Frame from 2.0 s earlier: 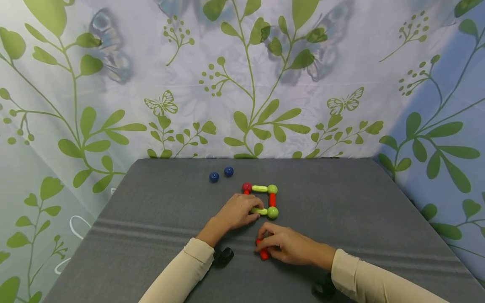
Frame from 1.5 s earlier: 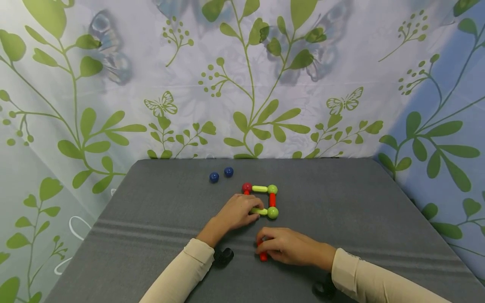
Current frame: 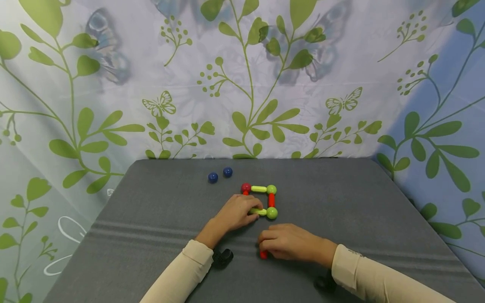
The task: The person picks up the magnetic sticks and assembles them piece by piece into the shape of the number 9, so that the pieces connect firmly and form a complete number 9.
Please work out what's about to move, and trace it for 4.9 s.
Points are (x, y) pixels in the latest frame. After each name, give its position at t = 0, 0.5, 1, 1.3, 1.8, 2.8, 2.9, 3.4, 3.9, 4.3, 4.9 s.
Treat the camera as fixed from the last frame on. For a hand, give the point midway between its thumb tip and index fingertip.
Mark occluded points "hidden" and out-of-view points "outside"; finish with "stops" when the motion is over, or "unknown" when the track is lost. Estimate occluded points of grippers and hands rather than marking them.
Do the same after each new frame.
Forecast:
red magnetic stick: (263, 249) (265, 248) (270, 236) (273, 229) (271, 227) stops
left hand: (265, 214) (264, 214) (264, 214) (264, 213) (264, 213) (264, 213) (264, 214) (263, 213) (245, 199) (234, 202) (234, 205)
right hand: (268, 253) (269, 250) (273, 239) (275, 238) (275, 235) (276, 223) (276, 221) (275, 219) (270, 214) (263, 212) (258, 213)

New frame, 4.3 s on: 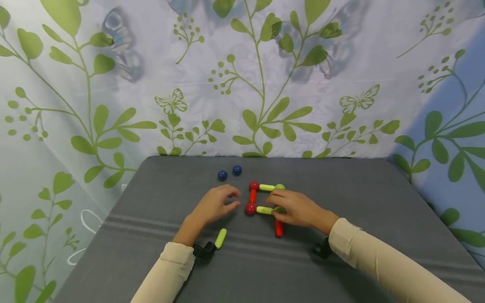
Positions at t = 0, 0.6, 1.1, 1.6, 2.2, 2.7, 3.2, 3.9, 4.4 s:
left hand: (243, 201) (243, 204) (241, 204) (239, 198) (239, 197) (241, 190) (243, 177) stops
right hand: (272, 212) (267, 213) (261, 201) (258, 206) (270, 215) (281, 225) stops

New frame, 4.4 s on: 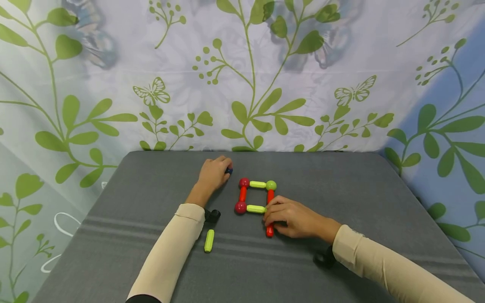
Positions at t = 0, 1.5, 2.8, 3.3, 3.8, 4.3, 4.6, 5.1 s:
blue magnetic ball: (228, 171) (261, 240) (268, 244) stops
left hand: (234, 170) (264, 245) (271, 250) stops

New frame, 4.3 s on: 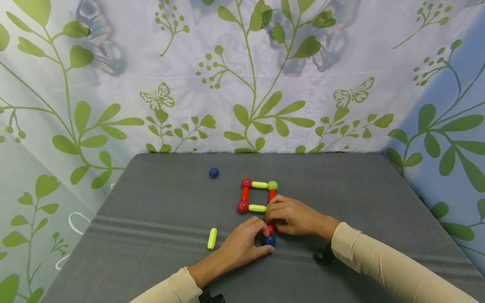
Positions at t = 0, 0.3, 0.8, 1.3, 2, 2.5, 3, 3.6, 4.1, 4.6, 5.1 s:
lime green magnetic stick: (212, 238) (212, 238) (212, 238) (212, 238) (212, 238) (212, 238) (212, 238) (212, 238) (212, 238) (212, 240) (226, 238)
left hand: (274, 245) (274, 245) (274, 246) (273, 245) (253, 216) (221, 176) (217, 173) (216, 176) (216, 192) (216, 243) (236, 244)
right hand: (275, 226) (275, 226) (275, 226) (276, 227) (273, 238) (274, 245) stops

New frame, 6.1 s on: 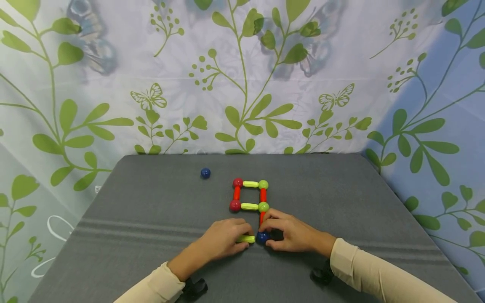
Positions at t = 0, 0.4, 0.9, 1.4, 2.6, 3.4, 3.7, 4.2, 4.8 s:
left hand: (254, 243) (256, 243) (256, 240) (257, 240) (255, 239) (254, 240) (254, 239) (218, 186) (211, 172)
right hand: (266, 240) (266, 240) (267, 240) (266, 240) (260, 241) (257, 241) stops

